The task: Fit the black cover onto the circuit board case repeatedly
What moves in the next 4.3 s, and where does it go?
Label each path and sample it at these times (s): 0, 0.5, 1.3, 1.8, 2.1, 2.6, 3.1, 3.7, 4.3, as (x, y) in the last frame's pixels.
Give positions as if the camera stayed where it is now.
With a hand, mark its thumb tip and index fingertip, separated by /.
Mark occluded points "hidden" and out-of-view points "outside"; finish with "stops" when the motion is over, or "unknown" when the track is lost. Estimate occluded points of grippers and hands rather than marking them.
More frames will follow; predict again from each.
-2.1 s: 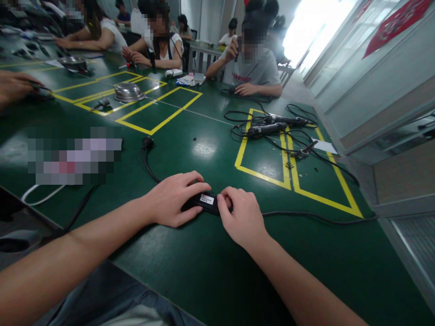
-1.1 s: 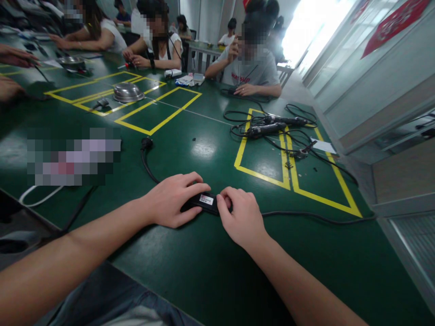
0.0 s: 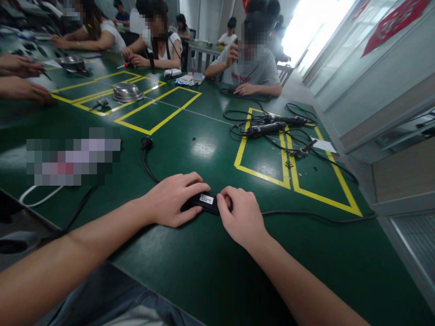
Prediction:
black cover with white label: (206, 201) (206, 201) (206, 201) (206, 201) (206, 201) (206, 201) (206, 200) (199, 177) (200, 178)
left hand: (200, 208)/(210, 192) (200, 208)/(209, 192) (200, 208)/(209, 194) (200, 208)/(209, 195) (200, 208)/(209, 194) (200, 208)/(209, 194) (201, 207)/(210, 194) (194, 181)/(195, 173) (199, 189)/(188, 195)

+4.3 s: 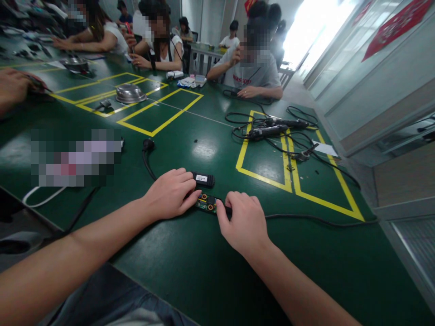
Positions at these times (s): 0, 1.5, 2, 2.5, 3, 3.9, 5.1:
black cover with white label: (201, 180) (210, 204) (209, 205) (201, 181) (201, 177) stops
left hand: (200, 191)/(189, 197) (201, 206)/(214, 198) (204, 209)/(215, 200) (194, 186)/(201, 175) (191, 186)/(186, 192) (192, 185)/(184, 196) (193, 182)/(182, 196)
right hand: (219, 200)/(224, 212) (229, 193)/(220, 199) (219, 199)/(220, 206) (226, 201)/(221, 214) (219, 203)/(217, 214) (222, 199)/(223, 210) (224, 201)/(225, 216)

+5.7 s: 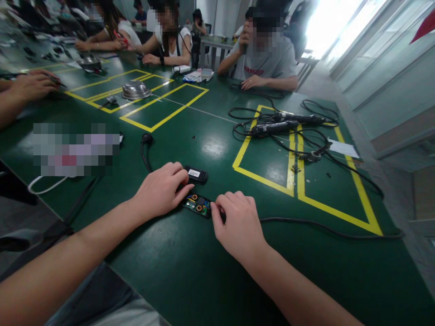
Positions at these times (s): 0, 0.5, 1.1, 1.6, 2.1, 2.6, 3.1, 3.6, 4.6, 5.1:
black cover with white label: (194, 175) (195, 175) (199, 203) (197, 202) (197, 202) (197, 202) (185, 170) stops
left hand: (190, 185)/(184, 186) (184, 183)/(195, 170) (190, 204)/(205, 196) (196, 209)/(204, 195) (198, 211)/(203, 197) (198, 210)/(203, 196) (187, 177)/(187, 166) (188, 182)/(178, 191) (187, 180)/(178, 192) (187, 177)/(187, 163)
right hand: (214, 203)/(216, 215) (223, 196)/(213, 196) (208, 207)/(207, 202) (202, 212)/(206, 202) (202, 212)/(205, 200) (202, 210)/(207, 200) (209, 204)/(213, 206) (210, 203)/(215, 211) (216, 201)/(215, 211) (216, 202)/(215, 209)

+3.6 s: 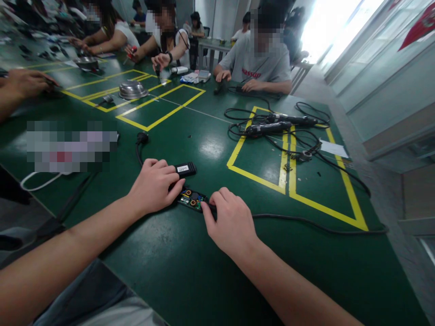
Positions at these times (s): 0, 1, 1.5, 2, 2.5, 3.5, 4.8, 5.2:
black cover with white label: (183, 170) (183, 170) (182, 170) (194, 197) (195, 199) (184, 174) (185, 175) (193, 189)
left hand: (183, 180)/(173, 189) (182, 178)/(173, 190) (183, 175)/(183, 162) (185, 204)/(203, 191) (189, 206)/(204, 196) (184, 182)/(174, 189) (185, 179)/(187, 170) (183, 195)/(198, 180)
right hand: (205, 201)/(209, 209) (210, 199)/(209, 208) (210, 200)/(210, 207) (213, 196)/(207, 197) (205, 200)/(205, 201) (208, 199)/(210, 209) (210, 199)/(210, 202) (214, 196)/(209, 196)

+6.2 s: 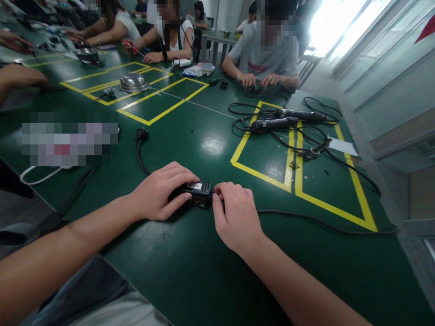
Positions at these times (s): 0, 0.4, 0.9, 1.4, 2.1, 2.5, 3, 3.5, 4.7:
black cover with white label: (196, 188) (191, 170) (193, 170) (193, 170) (193, 169) (197, 195) (195, 194) (195, 195) (188, 167)
left hand: (188, 196)/(199, 184) (186, 173)/(184, 173) (187, 177)/(176, 185) (186, 178)/(177, 185) (185, 175)/(191, 164) (186, 198)/(203, 189) (185, 199)/(199, 186) (189, 200)/(200, 192) (186, 180)/(175, 189)
right hand: (215, 194)/(211, 199) (211, 196)/(212, 205) (210, 196)/(212, 205) (212, 196)/(213, 205) (212, 194)/(212, 186) (220, 191)/(209, 185) (220, 191)/(208, 195) (217, 192)/(208, 196) (211, 196)/(214, 207)

